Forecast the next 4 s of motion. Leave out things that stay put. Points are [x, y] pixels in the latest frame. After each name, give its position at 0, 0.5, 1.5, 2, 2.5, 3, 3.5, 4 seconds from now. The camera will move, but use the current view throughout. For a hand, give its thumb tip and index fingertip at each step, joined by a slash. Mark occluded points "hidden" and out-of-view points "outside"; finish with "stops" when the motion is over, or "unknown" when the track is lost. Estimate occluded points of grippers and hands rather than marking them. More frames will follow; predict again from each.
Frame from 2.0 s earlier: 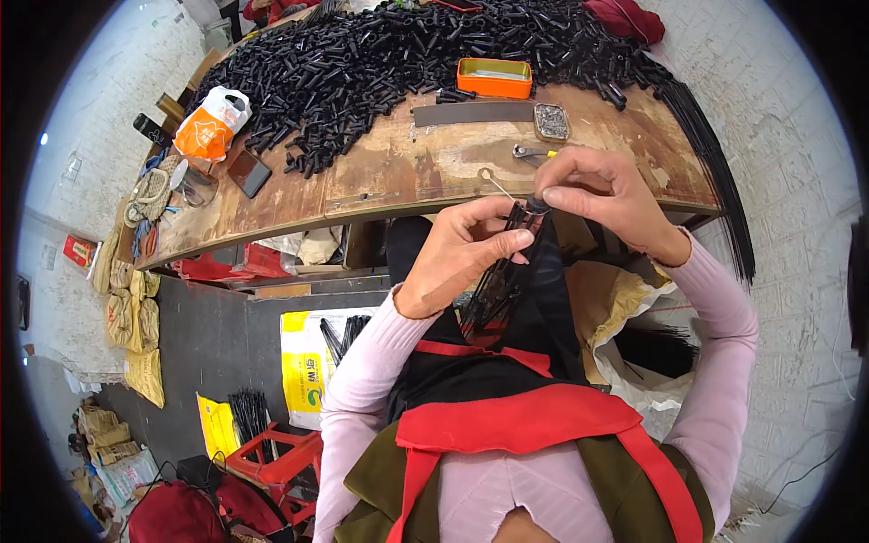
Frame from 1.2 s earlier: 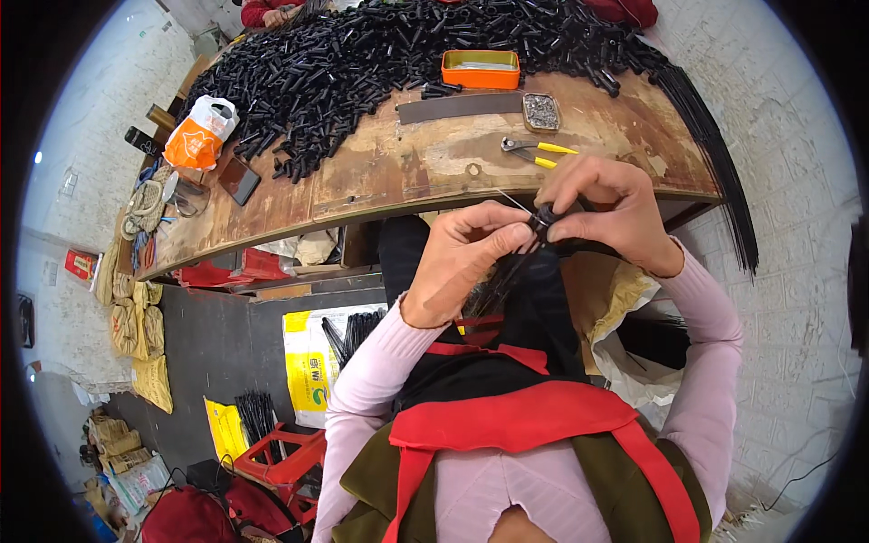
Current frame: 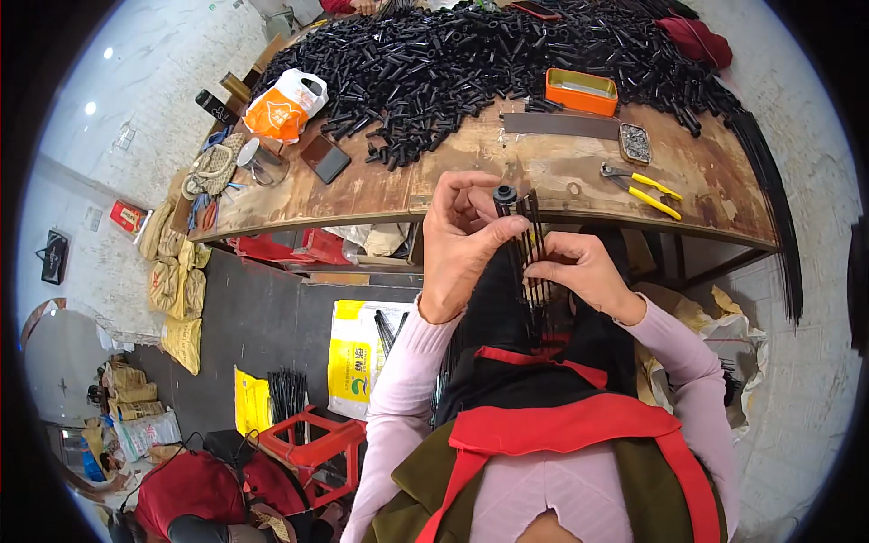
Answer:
black umbrella rib bundle with plastic hub: [530, 251] [524, 246] [523, 240] [521, 209] [547, 226] [548, 252] [551, 317] [547, 297]
yellow-handled pliers: [642, 186] [642, 186] [642, 186] [642, 186] [658, 193] [605, 240] [618, 335] [615, 332]
left hand: [526, 223]/[494, 180] [519, 215]/[492, 178] [529, 204]/[517, 173] [535, 208]/[538, 191] [564, 230]/[555, 231] [572, 259]/[573, 224] [569, 340]/[592, 299] [574, 321]/[580, 279]
right hand: [530, 270]/[530, 267] [524, 267]/[528, 266] [520, 255]/[526, 252] [620, 220]/[627, 211] [647, 199]/[639, 196] [619, 247]/[599, 203] [623, 386]/[608, 339] [620, 374]/[603, 331]

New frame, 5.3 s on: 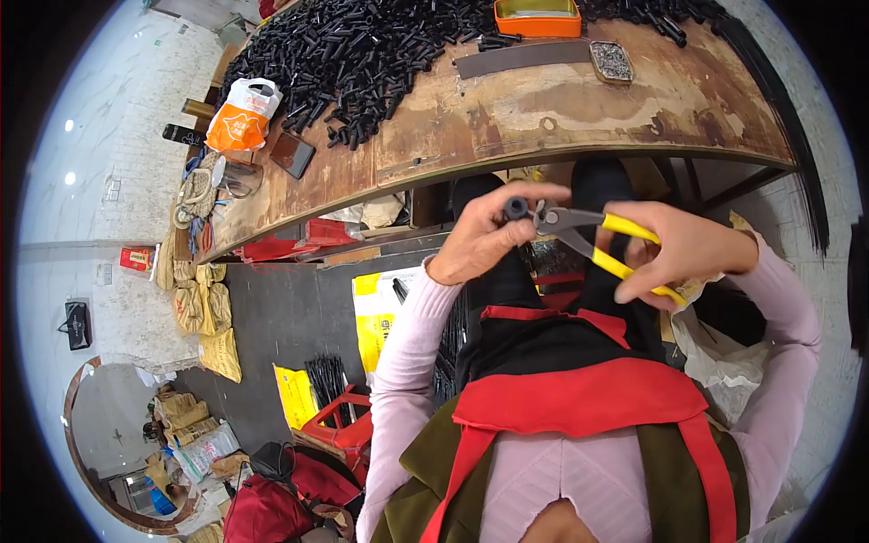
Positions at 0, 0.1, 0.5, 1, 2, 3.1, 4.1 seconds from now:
black umbrella rib bundle with plastic hub: [520, 217] [519, 219] [523, 229] [519, 231] [510, 175] [520, 217] [519, 232]
yellow-handled pliers: [600, 242] [599, 244] [587, 215] [586, 220] [601, 63] [600, 82] [601, 171]
left hand: [542, 233]/[558, 194] [546, 233]/[560, 197] [538, 212]/[546, 188] [540, 212]/[545, 196] [490, 142]/[529, 157] [503, 175]/[541, 185] [501, 191]/[543, 166]
right hand: [629, 279]/[612, 246] [637, 305]/[606, 285] [599, 239]/[592, 222] [605, 234]/[600, 222] [624, 71]/[614, 59] [579, 108]/[577, 115] [554, 200]/[554, 188]

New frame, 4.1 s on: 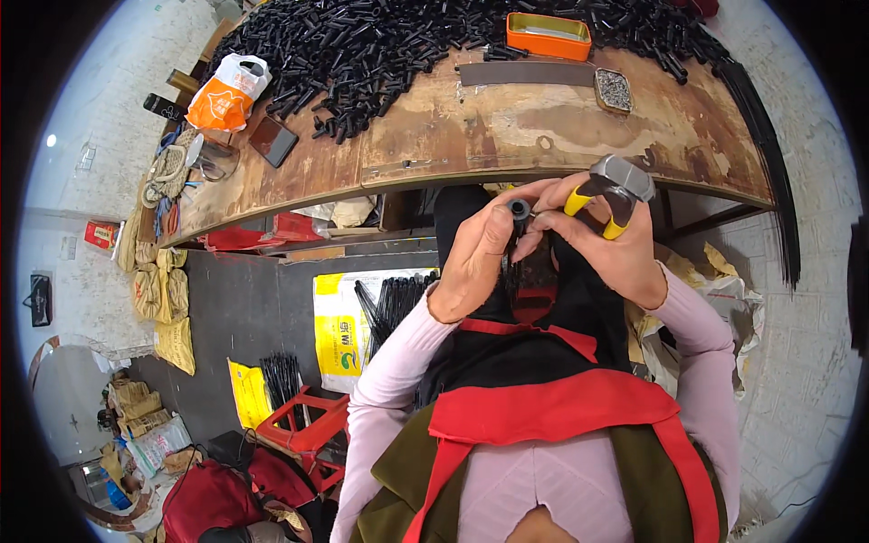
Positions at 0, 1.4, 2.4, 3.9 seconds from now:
black umbrella rib bundle with plastic hub: [513, 251] [497, 238] [509, 230] [253, 280]
yellow-handled pliers: [604, 200] [586, 192] [570, 232] [557, 210]
left hand: [504, 208]/[540, 186] [485, 198]/[524, 176] [489, 189]/[531, 209] [40, 276]/[54, 194]
right hand: [551, 222]/[552, 210] [530, 208]/[532, 192] [578, 249]/[566, 234] [544, 214]/[536, 221]

